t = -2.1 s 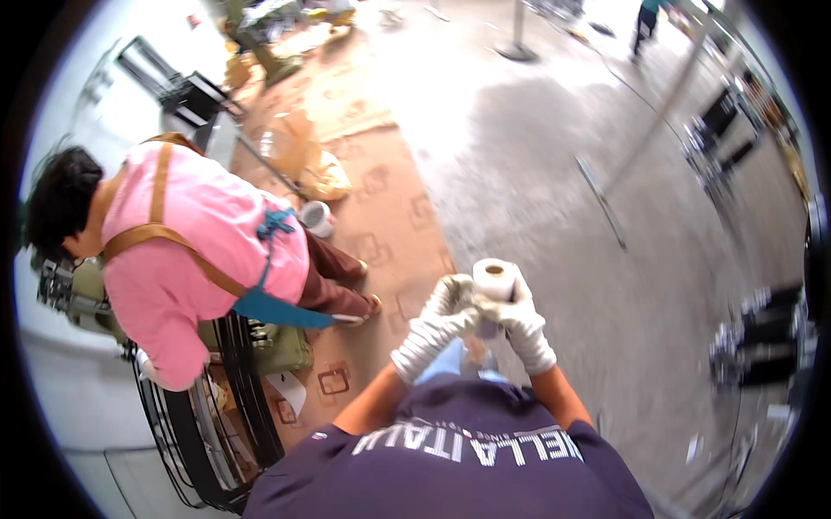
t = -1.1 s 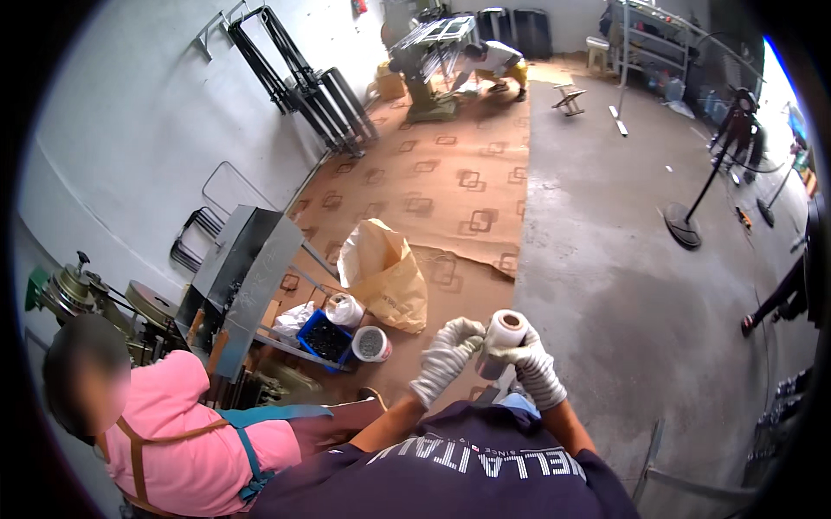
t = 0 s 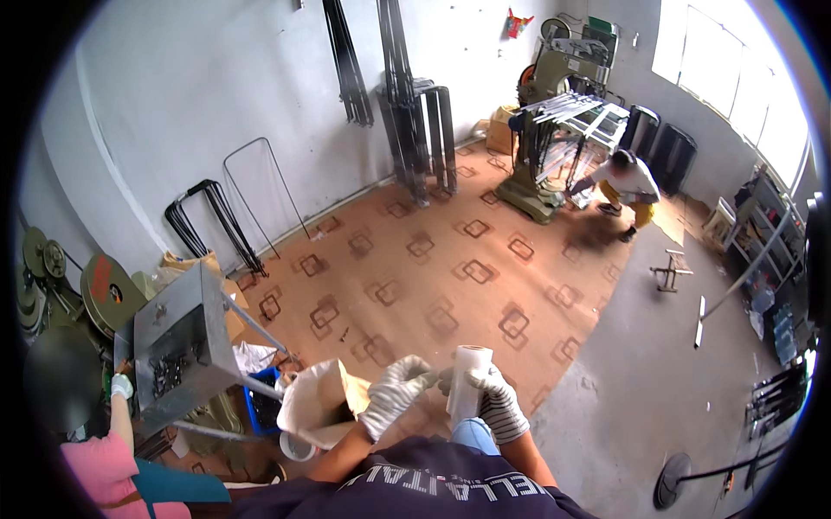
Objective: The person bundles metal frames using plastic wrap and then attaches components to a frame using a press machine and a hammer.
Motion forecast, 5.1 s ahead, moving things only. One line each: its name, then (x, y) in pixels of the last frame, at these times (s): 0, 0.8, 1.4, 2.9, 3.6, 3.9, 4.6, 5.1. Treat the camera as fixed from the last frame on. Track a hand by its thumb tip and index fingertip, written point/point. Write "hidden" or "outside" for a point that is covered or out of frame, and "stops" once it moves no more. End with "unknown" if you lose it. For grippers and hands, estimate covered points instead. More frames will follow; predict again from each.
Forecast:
roll of clear plastic wrap: (469, 379) (437, 148) (399, 96) (352, 80) (371, 80) (375, 81) (383, 89) (383, 86)
left hand: (433, 376)/(431, 374) (346, 223)/(348, 226) (349, 119)/(348, 116) (351, 79)/(348, 74) (361, 88)/(364, 81) (353, 85)/(356, 77) (369, 89)/(371, 86) (364, 87)/(365, 85)
right hand: (473, 375)/(457, 360) (436, 141)/(429, 146) (395, 100)/(396, 95) (347, 78)/(358, 78) (371, 78)/(373, 78) (375, 79)/(376, 81) (383, 86)/(386, 87) (383, 82)/(383, 85)

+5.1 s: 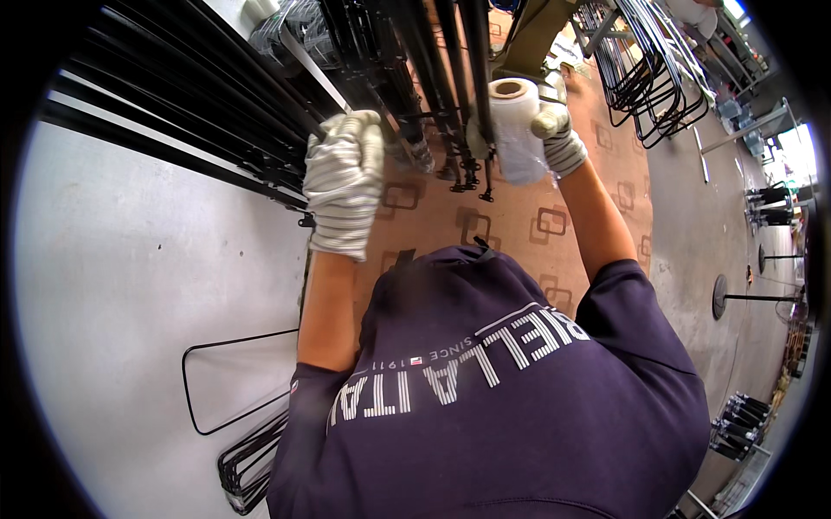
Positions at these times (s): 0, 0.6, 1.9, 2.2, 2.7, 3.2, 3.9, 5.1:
roll of clear plastic wrap: (517, 128) (520, 136) (555, 147) (535, 143) (539, 139) (537, 135) (508, 187) (346, 198)
bundle of black metal frames: (260, 97) (297, 105) (260, 86) (253, 85) (261, 88) (242, 73) (316, 108) (281, 101)
left hand: (377, 129)/(374, 116) (460, 138)/(456, 121) (433, 151)/(406, 110) (387, 132)/(374, 113) (366, 148)/(394, 129) (352, 165)/(369, 142) (391, 207)/(388, 185) (292, 164)/(285, 142)
right hand: (542, 128)/(472, 99) (544, 130)/(480, 98) (585, 144)/(520, 111) (566, 136)/(497, 108) (561, 132)/(508, 101) (554, 118)/(508, 95) (494, 203)/(506, 150) (359, 238)/(334, 168)

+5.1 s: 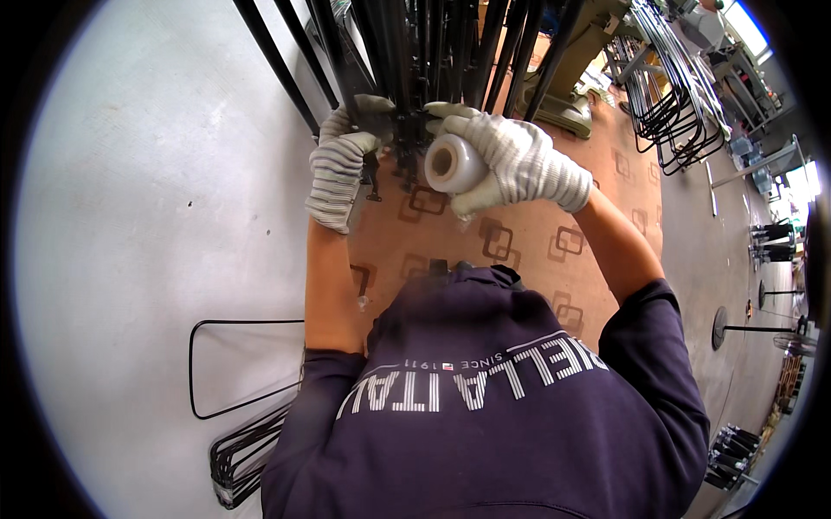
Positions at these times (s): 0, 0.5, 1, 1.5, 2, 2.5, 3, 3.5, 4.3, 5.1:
roll of clear plastic wrap: (454, 163) (466, 183) (454, 188) (448, 207) (501, 169) (454, 217) (381, 194) (381, 197) (542, 178) (498, 160)
bundle of black metal frames: (409, 58) (423, 63) (416, 79) (411, 79) (410, 78) (407, 84) (413, 87) (420, 91) (425, 75) (406, 61)
left hand: (386, 128)/(382, 105) (408, 149)/(419, 130) (440, 190)/(446, 165) (377, 139)/(361, 133) (388, 126)/(371, 139) (374, 152)/(370, 152) (326, 155)/(321, 147) (332, 128)/(327, 126) (385, 195)/(394, 186) (420, 140)/(368, 113)
right hand: (463, 202)/(443, 134) (480, 218)/(452, 150) (479, 210)/(467, 177) (462, 243)/(440, 178) (495, 213)/(479, 150) (466, 266)/(414, 192) (361, 221)/(355, 169) (364, 230)/(352, 165) (549, 213)/(505, 150) (495, 195)/(484, 149)

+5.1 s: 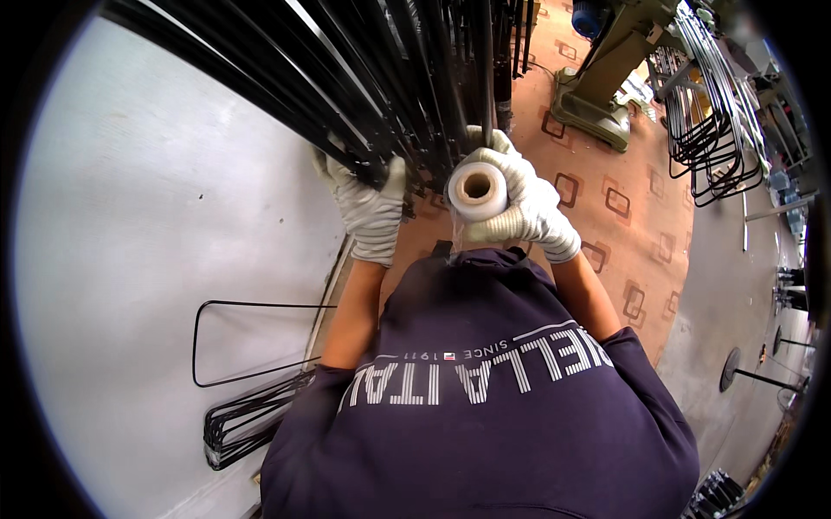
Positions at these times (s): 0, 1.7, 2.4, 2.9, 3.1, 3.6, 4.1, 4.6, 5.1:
roll of clear plastic wrap: (476, 193) hidden (469, 238) (441, 190) (463, 180) (580, 168) (579, 53) outside hidden
bundle of black metal frames: (370, 84) (388, 64) (315, 67) (275, 52) (286, 17) (370, 65) stops
left hand: (403, 161)/(347, 132) (397, 144)/(375, 140) (355, 165)/(321, 151) (344, 154)/(345, 130) (374, 155)/(376, 140) (363, 246)/(366, 239) (481, 29)/(419, 24) (440, 24)/(418, 23) (438, 23)/(413, 19)
right hand: (467, 233)/(463, 178) (435, 213)/(429, 186) (486, 260)/(484, 220) (440, 235)/(446, 175) (438, 222)/(442, 158) (584, 207)/(561, 152) (586, 44)/(558, 19) outside outside

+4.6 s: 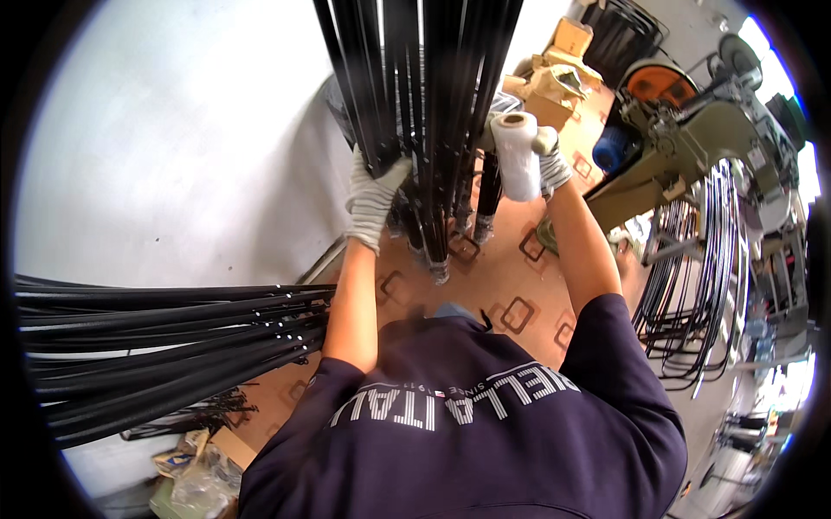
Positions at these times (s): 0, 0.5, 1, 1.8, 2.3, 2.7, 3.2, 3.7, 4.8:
roll of clear plastic wrap: (517, 156) hidden hidden (492, 108) (481, 190) (508, 185) (524, 224) (453, 327) (403, 356)
bundle of black metal frames: (422, 91) (444, 71) (457, 55) (400, 131) (403, 119) (410, 142) (434, 119) stops
left hand: (403, 158)/(386, 144) (396, 163)/(373, 146) (365, 167)/(335, 160) (338, 200)/(350, 171) (362, 147)/(369, 134) (366, 217)/(347, 201) (441, 276)/(441, 267) (421, 355)/(418, 343) (274, 444)/(277, 433)
right hand: (556, 141)/(498, 130) (485, 69)/(441, 78) (474, 82)/(439, 91) (516, 79)/(474, 88) (483, 229)/(464, 181) (517, 214)/(486, 171) (550, 223)/(472, 211) (465, 305)/(400, 310) (429, 322)/(363, 339)

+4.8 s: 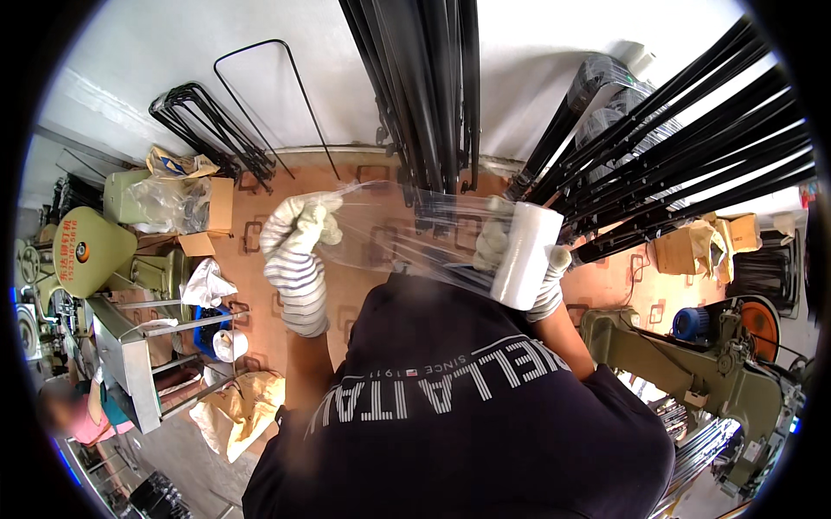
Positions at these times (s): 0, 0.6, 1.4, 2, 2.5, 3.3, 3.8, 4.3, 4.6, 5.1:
roll of clear plastic wrap: (526, 256) (500, 23) (400, 105) (420, 90) (389, 149) (535, 189) (553, 199) (535, 156) (445, 82) hidden
bundle of black metal frames: (426, 97) (440, 28) (514, 25) (514, 25) (531, 83) (467, 78) (405, 17) (373, 19) (366, 45) (291, 66)
left hand: (315, 206)/(327, 201) (397, 45)/(405, 39) (348, 86)/(372, 71) (401, 89)/(414, 71) (400, 180)/(385, 135) (526, 234)/(521, 190) (448, 115)/(424, 76) (430, 130)/(403, 105) (434, 167)/(401, 137) (361, 168)/(348, 147)
right hand: (576, 254)/(499, 214) (476, 29)/(476, 6) (428, 64)/(420, 51) (468, 177)/(414, 172) (463, 117)/(476, 113) (518, 227)/(536, 150) (542, 232)/(526, 161) (530, 189)/(508, 128) (439, 108)/(428, 85) (378, 105)/(379, 116)

